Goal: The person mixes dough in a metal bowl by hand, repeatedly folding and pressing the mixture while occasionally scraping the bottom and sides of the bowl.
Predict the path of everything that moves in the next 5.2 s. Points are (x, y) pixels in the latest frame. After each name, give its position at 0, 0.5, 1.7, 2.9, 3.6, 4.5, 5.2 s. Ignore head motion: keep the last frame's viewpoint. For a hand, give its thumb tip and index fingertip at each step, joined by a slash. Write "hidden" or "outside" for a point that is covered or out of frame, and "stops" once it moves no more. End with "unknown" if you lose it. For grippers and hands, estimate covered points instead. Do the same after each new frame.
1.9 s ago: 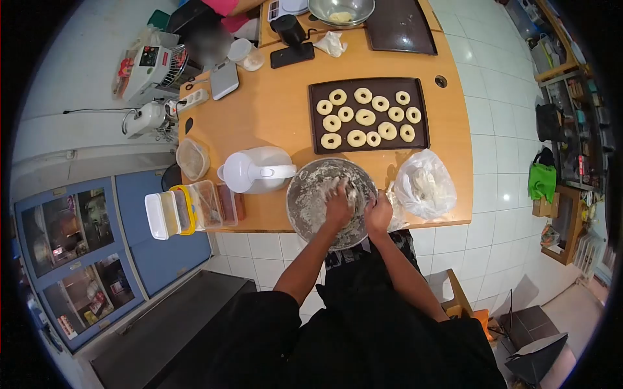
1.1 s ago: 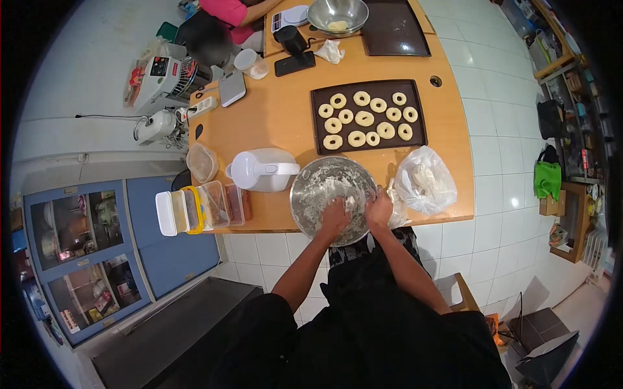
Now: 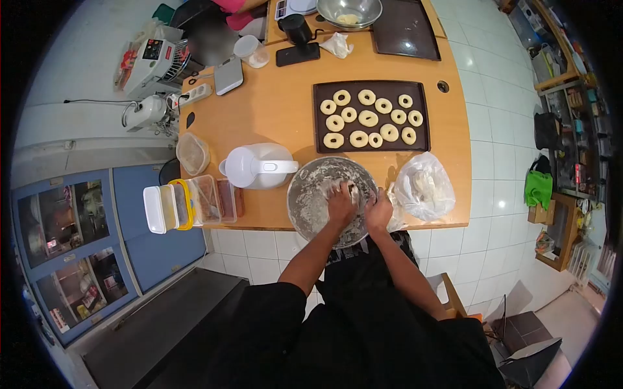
lump of floury dough: (344, 194) (345, 215) (337, 210) (340, 190) (345, 210) (343, 211) (338, 186)
left hand: (355, 199)/(344, 183) (356, 220)/(354, 202) (337, 195)/(331, 185) (349, 187)/(341, 173) (356, 225)/(354, 203) (350, 221)/(351, 196) (346, 183)/(335, 169)

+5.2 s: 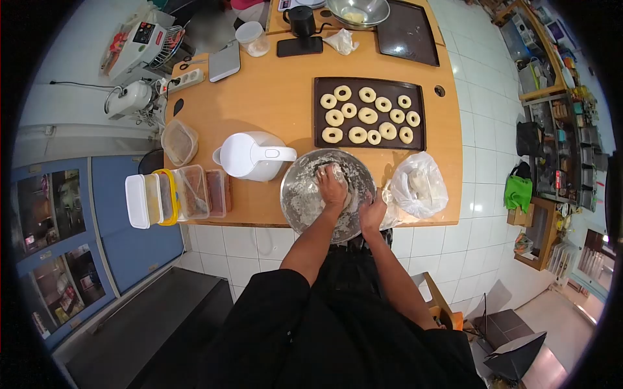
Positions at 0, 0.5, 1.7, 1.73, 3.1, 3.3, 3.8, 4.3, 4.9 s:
lump of floury dough: (335, 182) (342, 207) (337, 207) (337, 207) (335, 197) (339, 204) (333, 194) (338, 206) (337, 179)
left hand: (343, 179)/(333, 164) (355, 214)/(349, 194) (326, 172)/(341, 175) (325, 173)/(340, 175) (328, 184)/(341, 186) (340, 195)/(343, 192) (338, 200)/(327, 188) (342, 213)/(341, 200) (350, 183)/(338, 165)
right hand: (370, 194)/(372, 191) (369, 194)/(372, 189) (369, 193)/(376, 177) (361, 196)/(365, 180) (338, 199)/(337, 186) (343, 197)/(348, 181) (376, 194)/(384, 179) (375, 202)/(382, 186) (373, 204)/(381, 189)

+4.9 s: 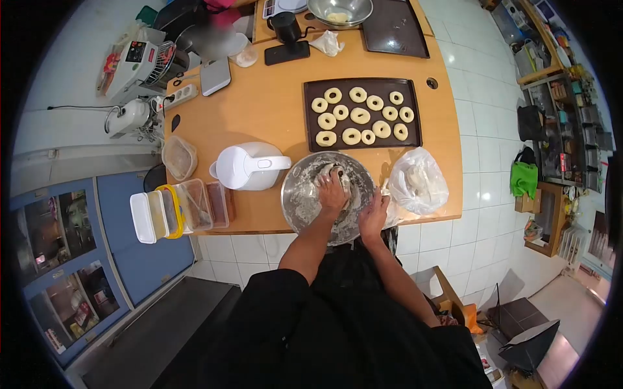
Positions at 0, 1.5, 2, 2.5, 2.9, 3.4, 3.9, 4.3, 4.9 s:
lump of floury dough: (334, 182) (330, 210) (335, 192) (342, 198) (326, 211) (332, 208) (333, 199) (332, 192) (332, 216)
left hand: (347, 184)/(334, 168) (335, 214)/(330, 207) (347, 192)/(338, 178) (349, 201)/(343, 185) (332, 217)/(321, 202) (337, 212)/(329, 207) (341, 204)/(333, 186) (342, 191)/(332, 174) (342, 225)/(336, 208)

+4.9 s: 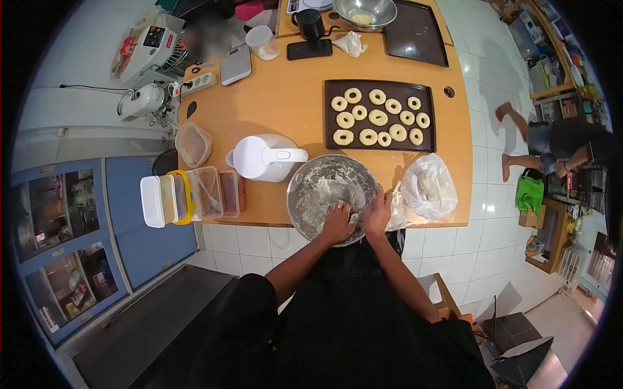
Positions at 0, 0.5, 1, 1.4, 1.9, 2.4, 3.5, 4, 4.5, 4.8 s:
lump of floury dough: (344, 214) (337, 215) (337, 207) (331, 211) (335, 203) (339, 210) (329, 200) (333, 217) stops
left hand: (353, 223)/(348, 206) (340, 217)/(334, 219) (346, 209)/(341, 199) (339, 219)/(334, 203) (339, 206)/(332, 202) (346, 218)/(343, 197) (333, 203)/(331, 187) (333, 216)/(340, 210) (333, 224)/(336, 209) (338, 226)/(339, 216)

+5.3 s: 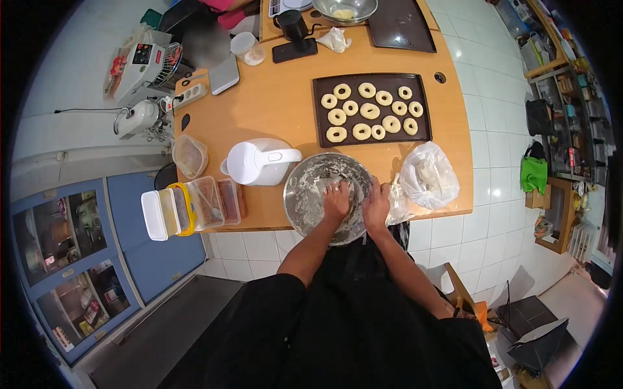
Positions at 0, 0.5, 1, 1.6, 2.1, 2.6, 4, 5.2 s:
lump of floury dough: (340, 194) (343, 198) (343, 215) (342, 214) (339, 216) (332, 209) (339, 189) (338, 218)
left hand: (346, 193)/(342, 184) (350, 199)/(344, 188) (339, 202)/(341, 196) (340, 216)/(347, 193) (343, 227)/(347, 211) (337, 219)/(336, 200) (348, 194)/(339, 172) (342, 223)/(339, 217)

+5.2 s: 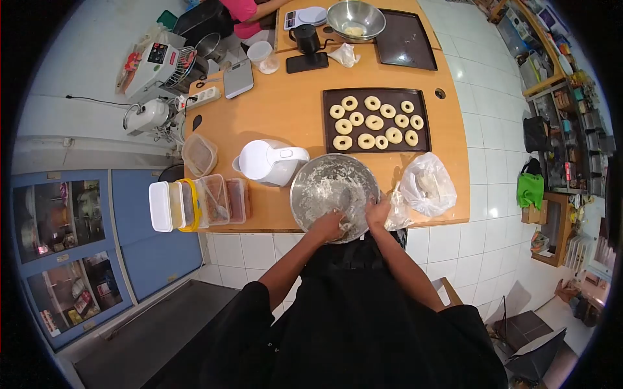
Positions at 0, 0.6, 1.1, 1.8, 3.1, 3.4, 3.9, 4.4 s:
lump of floury dough: (341, 222) (344, 211) (345, 184) (351, 196) (343, 213) (343, 211) (349, 198) (354, 197)
left hand: (345, 226)/(342, 220) (349, 214)/(346, 206) (351, 179)/(340, 171) (360, 196)/(343, 180) (340, 205)/(334, 200) (346, 213)/(342, 201) (357, 200)/(356, 187) (360, 195)/(355, 185)

